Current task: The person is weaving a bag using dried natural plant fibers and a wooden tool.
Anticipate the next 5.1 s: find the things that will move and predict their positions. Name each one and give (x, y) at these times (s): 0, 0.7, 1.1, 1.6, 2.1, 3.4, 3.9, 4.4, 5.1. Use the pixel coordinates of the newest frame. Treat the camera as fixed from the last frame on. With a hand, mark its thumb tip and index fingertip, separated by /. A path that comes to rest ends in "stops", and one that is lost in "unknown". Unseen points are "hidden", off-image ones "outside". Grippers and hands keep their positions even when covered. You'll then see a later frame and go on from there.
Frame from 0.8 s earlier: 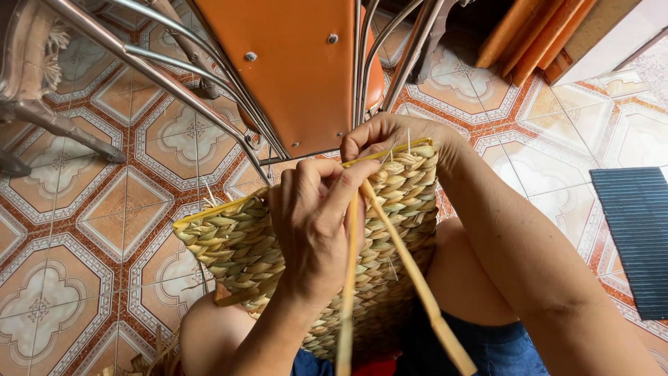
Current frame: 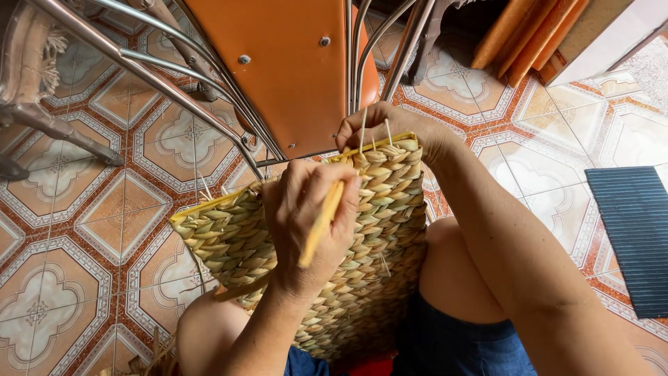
long dried fiber strand: (322, 225) (335, 190) (344, 199) (327, 236) (323, 248) (318, 244) (322, 237) (320, 242) (316, 249)
left hand: (360, 182)/(351, 173) (353, 175)/(346, 165) (340, 172)/(331, 151) (334, 166)/(323, 162) (324, 177)/(322, 170) (329, 171)/(327, 166) (333, 170)/(333, 170) (335, 179)/(330, 164) (332, 171)/(331, 163)
right hand: (346, 150)/(341, 158) (353, 150)/(338, 157) (349, 160)/(334, 161) (347, 145)/(337, 145) (352, 146)/(343, 147) (346, 133)/(342, 143) (349, 131)/(344, 140) (354, 138)/(345, 143) (343, 135)/(341, 148)

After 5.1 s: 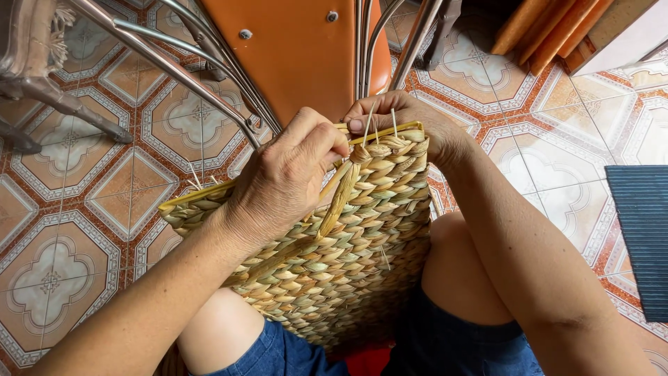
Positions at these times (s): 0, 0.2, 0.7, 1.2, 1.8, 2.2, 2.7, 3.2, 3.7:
woven fiber bag: (324, 236) (323, 238) (322, 239) (320, 238) (317, 245) (315, 249) (300, 246) (293, 241) (297, 236)
long dried fiber strand: (318, 238) (316, 240) (318, 238) (316, 242) (316, 237) (314, 240) (311, 236) (317, 216) (346, 271)
small wooden tool: (342, 127) (343, 130) (340, 133) (339, 139) (344, 122) (351, 116) hidden hidden hidden
left hand: (338, 157)/(338, 149) (333, 156)/(335, 153) (341, 159)/(329, 155) (326, 164)/(319, 160) (323, 161)/(321, 156) (320, 150)/(322, 150) (328, 166)/(319, 146) (303, 163)/(293, 140) (313, 150)/(321, 148)
right hand: (352, 119)/(349, 134) (355, 123)/(352, 136) (355, 126)/(352, 135) (356, 131)/(350, 137) (358, 117)/(352, 128) (364, 113)/(361, 124) (399, 127)/(388, 133) (337, 209)/(328, 178) (348, 174)/(343, 160)

